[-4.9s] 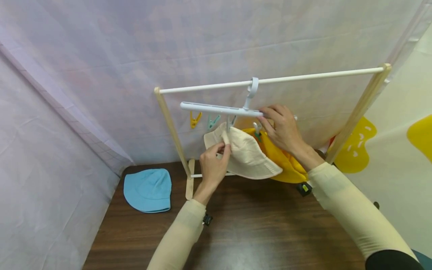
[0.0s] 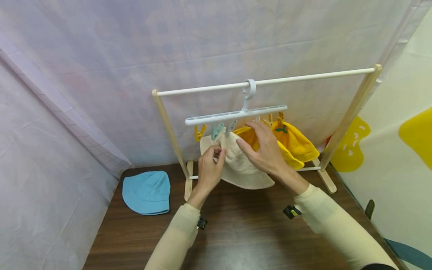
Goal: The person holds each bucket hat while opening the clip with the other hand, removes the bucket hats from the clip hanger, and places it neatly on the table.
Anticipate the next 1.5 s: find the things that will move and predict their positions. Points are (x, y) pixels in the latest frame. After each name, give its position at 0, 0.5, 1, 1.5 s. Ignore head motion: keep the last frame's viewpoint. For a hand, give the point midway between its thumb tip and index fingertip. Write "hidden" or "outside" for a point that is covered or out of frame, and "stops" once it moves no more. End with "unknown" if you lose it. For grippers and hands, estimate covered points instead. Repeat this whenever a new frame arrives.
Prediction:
right hand: (247, 132) (242, 130) (239, 128) (238, 127)

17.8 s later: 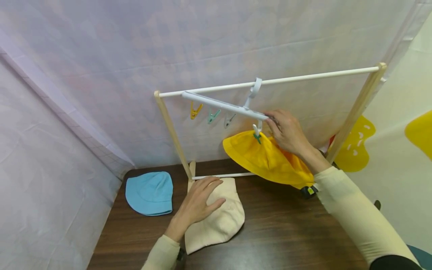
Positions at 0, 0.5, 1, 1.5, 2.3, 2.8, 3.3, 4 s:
left hand: (229, 188) (228, 179) (230, 173) (232, 166) (234, 147) (238, 135) (238, 124) (238, 114)

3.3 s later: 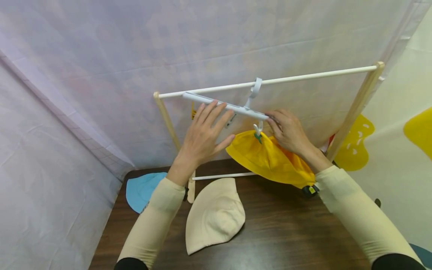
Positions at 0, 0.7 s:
left hand: (239, 124) (238, 113)

